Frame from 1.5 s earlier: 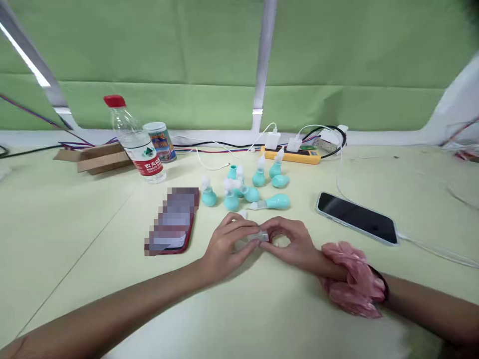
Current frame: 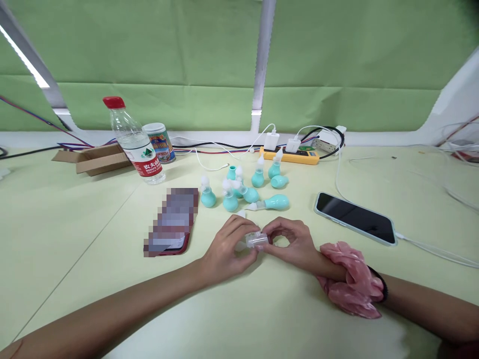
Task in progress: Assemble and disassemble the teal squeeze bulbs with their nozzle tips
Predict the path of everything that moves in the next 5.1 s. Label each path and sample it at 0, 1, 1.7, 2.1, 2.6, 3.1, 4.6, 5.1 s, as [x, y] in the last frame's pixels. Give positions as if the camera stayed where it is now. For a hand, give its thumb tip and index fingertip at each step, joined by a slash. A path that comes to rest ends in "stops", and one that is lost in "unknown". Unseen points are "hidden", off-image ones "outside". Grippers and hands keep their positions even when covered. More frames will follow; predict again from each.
teal squeeze bulb with nozzle: [274, 203] [274, 203] [274, 203] [274, 203] [269, 205] [268, 192] hidden hidden
teal squeeze bulb with nozzle: [250, 195] [250, 195] [250, 195] [250, 195] [250, 195] [250, 195] [240, 190] [242, 193]
clear plastic connector tube: [257, 239] [257, 240] [262, 221] [258, 234] [251, 237] [249, 234] [251, 239] [252, 240]
left hand: [258, 247]/[265, 232] [258, 246]/[260, 235] [252, 236]/[251, 221] [258, 244]/[261, 228] [250, 243]/[251, 231] [250, 241]/[251, 230] [251, 246]/[254, 236] [251, 247]/[254, 237]
right hand: [259, 249]/[264, 238] [260, 249]/[265, 242] [267, 224]/[269, 218] [262, 242]/[264, 233] [266, 207]/[261, 201] [272, 188]/[276, 175] [234, 196]/[233, 186] [239, 198]/[238, 189]

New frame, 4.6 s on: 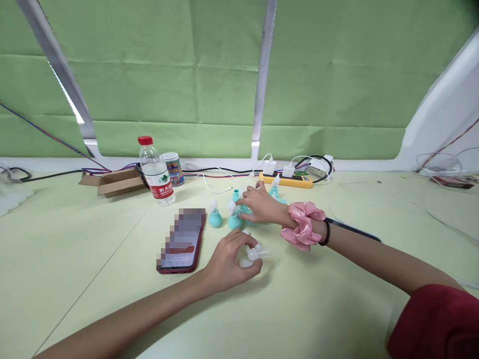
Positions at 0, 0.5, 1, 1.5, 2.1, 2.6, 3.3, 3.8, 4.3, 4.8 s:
teal squeeze bulb with nozzle: [245, 210] [247, 214] [254, 214] [258, 219] stops
teal squeeze bulb: [236, 195] [236, 195] [236, 195] [236, 195] [236, 195] [232, 181] [281, 240] [274, 259] [279, 264] [281, 266]
clear plastic connector tube: [257, 253] [258, 254] [259, 255] [261, 268] [259, 255] [256, 256] [248, 250] [249, 243] [260, 247] [260, 256]
left hand: [257, 260]/[259, 251] [257, 261]/[260, 252] [258, 261]/[260, 252] [258, 272]/[261, 264] [251, 260]/[259, 249] [254, 263]/[257, 251] [248, 256]/[251, 247] [253, 248]/[255, 229] [262, 253]/[257, 243] [262, 259]/[265, 259]
right hand: [241, 216]/[239, 208] [245, 218]/[243, 210] [253, 217]/[250, 190] [259, 220]/[262, 198] unknown

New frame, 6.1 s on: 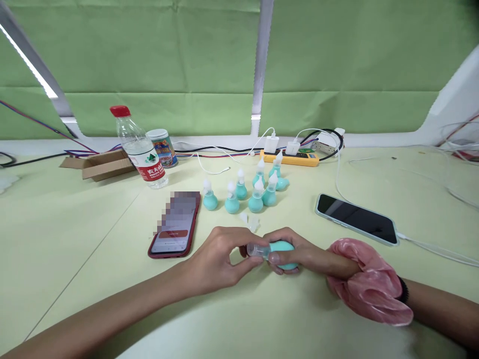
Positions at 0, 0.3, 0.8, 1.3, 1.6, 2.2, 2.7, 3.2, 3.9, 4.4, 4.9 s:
teal squeeze bulb: [283, 254] [287, 263] [289, 247] [287, 234] [287, 239] [288, 223] [288, 228] [282, 237] [282, 239] [282, 244] [278, 247]
clear plastic connector tube: [258, 250] [266, 265] [270, 233] [272, 218] [270, 228] [284, 202] [280, 209] [268, 225] [267, 232] [262, 238] [259, 239]
white nozzle tip: [244, 217] [244, 217] [242, 219] [241, 221] [239, 226] hidden hidden hidden hidden [245, 230] [246, 235]
left hand: [265, 259]/[273, 252] [261, 268]/[273, 265] [254, 241]/[262, 212] [240, 234]/[244, 232] [236, 232]/[240, 224] [269, 250]/[273, 237] [268, 244]/[269, 246] [242, 243]/[243, 222] [236, 230]/[239, 232] [251, 235]/[248, 227] [248, 241]/[252, 233]
right hand: [267, 261]/[263, 262] [270, 267]/[274, 272] [276, 234]/[266, 247] [275, 223]/[271, 228] [272, 235]/[271, 242] [285, 213]/[281, 213] [280, 218]/[279, 219] [265, 235]/[267, 231] [263, 241]/[264, 237] [263, 248]/[263, 241] [266, 250]/[261, 238]

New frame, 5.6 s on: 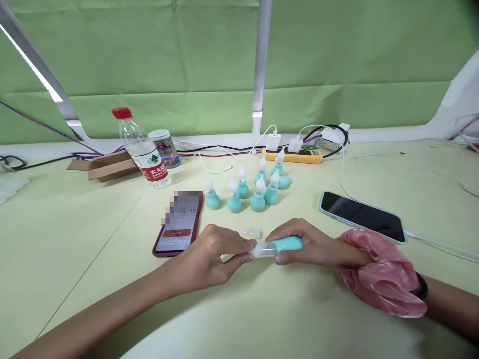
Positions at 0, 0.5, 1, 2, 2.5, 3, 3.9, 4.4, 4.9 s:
teal squeeze bulb: [289, 244] [292, 249] [295, 199] stops
clear plastic connector tube: [268, 249] [271, 253] [295, 185] [298, 188] stops
clear plastic connector tube: [251, 233] [251, 233] [251, 233] [254, 235] [258, 238] [258, 243] stops
white nozzle tip: [257, 249] [260, 253] [294, 176] [301, 181] stops
white nozzle tip: [222, 246] [222, 246] [222, 246] hidden hidden hidden [231, 239] hidden hidden
left hand: [254, 259]/[262, 261] [259, 260]/[268, 253] [226, 250]/[232, 231] [235, 250]/[243, 252] [248, 241]/[249, 241] [253, 239]/[258, 239] [254, 241]/[260, 238] [253, 245]/[259, 235] [249, 244]/[255, 234]
right hand: [276, 265]/[270, 261] [276, 264]/[271, 264] [289, 193]/[289, 190] [261, 240]/[252, 232] [267, 241]/[264, 241] [264, 247]/[259, 240] stops

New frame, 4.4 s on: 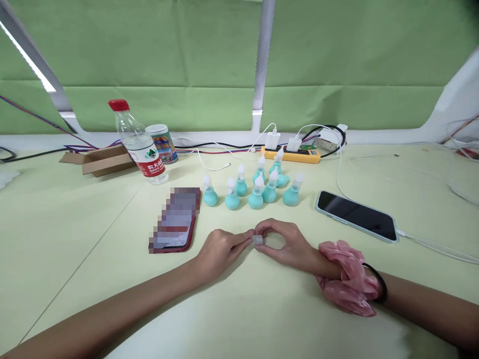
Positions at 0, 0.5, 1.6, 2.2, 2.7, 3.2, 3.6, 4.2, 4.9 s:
teal squeeze bulb: [283, 181] [283, 181] [283, 181] [283, 181] [283, 181] [283, 181] [283, 181] [283, 181] [310, 152]
clear plastic connector tube: [257, 239] [257, 239] [254, 239] [254, 241] [252, 238] [252, 241] [256, 239] [257, 236] [245, 235]
white nozzle tip: hidden hidden hidden hidden [232, 243] [230, 243] [232, 229] [242, 244] [230, 234]
left hand: [251, 241]/[256, 232] [247, 241]/[253, 231] [250, 245]/[250, 232] [248, 243]/[250, 235] [259, 245]/[256, 239] [259, 248]/[256, 242] [248, 243]/[251, 220] [255, 236]/[255, 242] [252, 244]/[242, 236]

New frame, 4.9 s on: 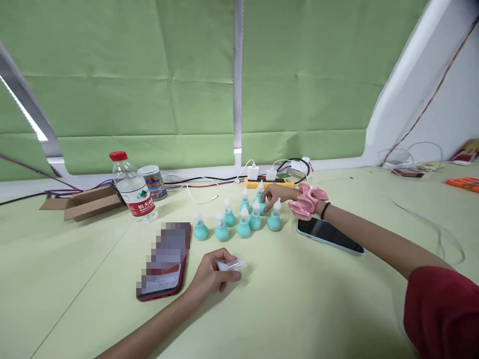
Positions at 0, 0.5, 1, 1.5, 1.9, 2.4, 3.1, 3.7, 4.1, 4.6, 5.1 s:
teal squeeze bulb: [283, 182] [295, 166] [257, 268] [264, 265] [262, 264] [261, 270] [266, 269] [265, 268] [267, 272] [268, 277] [262, 277]
clear plastic connector tube: [237, 265] [233, 267] [232, 256] [238, 263] [239, 265] [243, 275] [242, 256] [243, 258] [242, 259] stops
white nozzle tip: [222, 266] [221, 268] [216, 255] [221, 261] [225, 267] [231, 277] [223, 245] [230, 252] [229, 253] [230, 254] [234, 254]
left hand: [244, 273]/[234, 267] [243, 276]/[236, 267] [236, 262]/[235, 259] [242, 267]/[241, 266] [245, 274]/[244, 266] [244, 283]/[249, 275] [230, 247]/[235, 239] [236, 251]/[234, 256] [237, 254]/[237, 256] [239, 256]/[239, 255] [241, 259]/[245, 255]

